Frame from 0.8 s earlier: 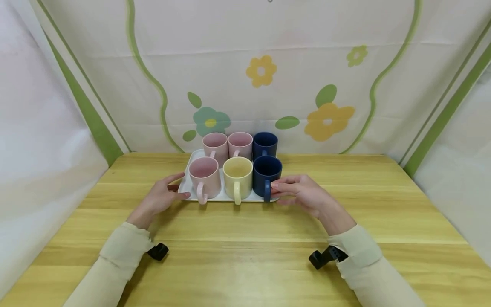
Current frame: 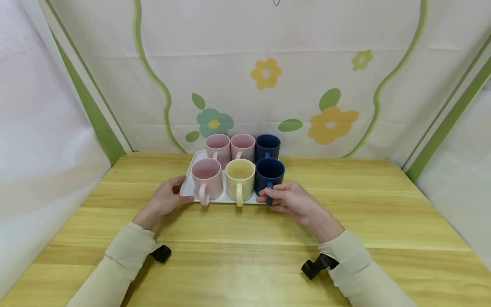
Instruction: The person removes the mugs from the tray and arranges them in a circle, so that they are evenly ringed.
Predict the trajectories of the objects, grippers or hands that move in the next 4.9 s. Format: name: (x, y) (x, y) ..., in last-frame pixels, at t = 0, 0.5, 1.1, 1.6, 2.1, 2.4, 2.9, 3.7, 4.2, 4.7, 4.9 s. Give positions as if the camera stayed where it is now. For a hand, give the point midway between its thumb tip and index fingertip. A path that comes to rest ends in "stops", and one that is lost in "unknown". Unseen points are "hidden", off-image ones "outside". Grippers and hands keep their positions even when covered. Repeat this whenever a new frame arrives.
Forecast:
dark blue mug: (269, 178) (269, 178) (269, 178) (270, 179) (273, 175) (278, 169) (299, 158) (318, 155) (321, 156) stops
right hand: (262, 194) (261, 190) (263, 192) (268, 191) (271, 188) (279, 181) (300, 169) (321, 164) (325, 163) (328, 165) (330, 165)

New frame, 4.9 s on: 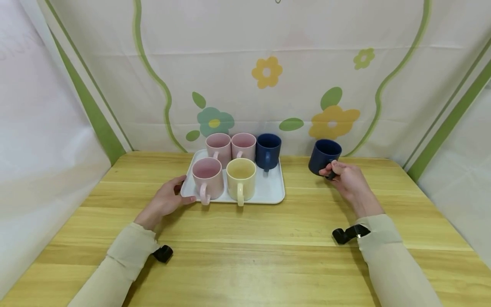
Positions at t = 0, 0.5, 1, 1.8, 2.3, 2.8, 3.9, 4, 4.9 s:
right hand: (331, 164) (328, 160) (328, 161) (328, 151) (295, 159) (275, 169) (246, 191) (244, 193) (244, 195)

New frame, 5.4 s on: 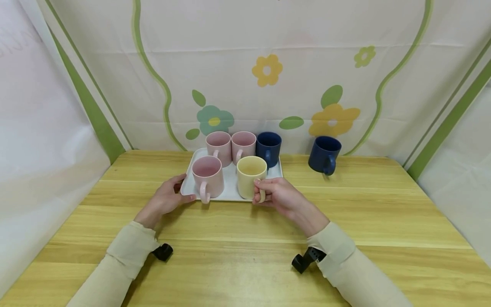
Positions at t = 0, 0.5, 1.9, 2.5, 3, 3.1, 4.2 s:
pale yellow mug: (252, 177) (253, 176) (285, 162) (302, 168) (305, 167) (305, 167) (301, 159)
right hand: (253, 188) (252, 186) (278, 172) (293, 172) (294, 170) (293, 171) (285, 164)

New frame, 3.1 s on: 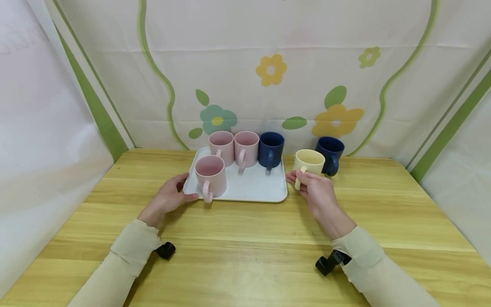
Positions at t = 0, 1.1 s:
right hand: (295, 171) (287, 165)

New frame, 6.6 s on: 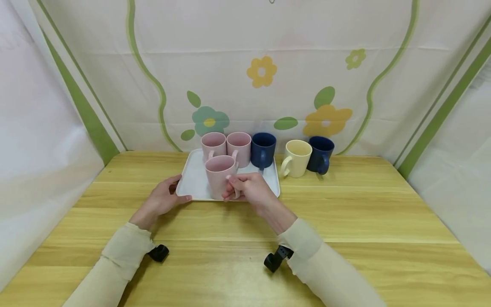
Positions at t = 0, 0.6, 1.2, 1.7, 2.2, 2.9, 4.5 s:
pink mug: hidden (245, 174) (264, 173) (287, 172) (311, 175) (337, 176) (348, 170)

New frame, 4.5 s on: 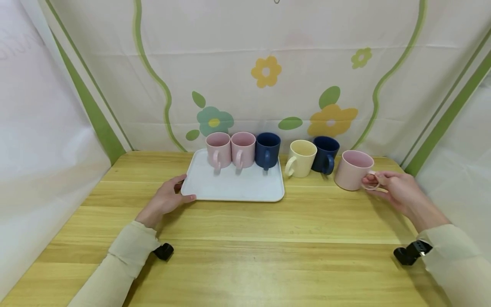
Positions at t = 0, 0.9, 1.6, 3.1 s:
right hand: (372, 175) (375, 161) (333, 149) unknown

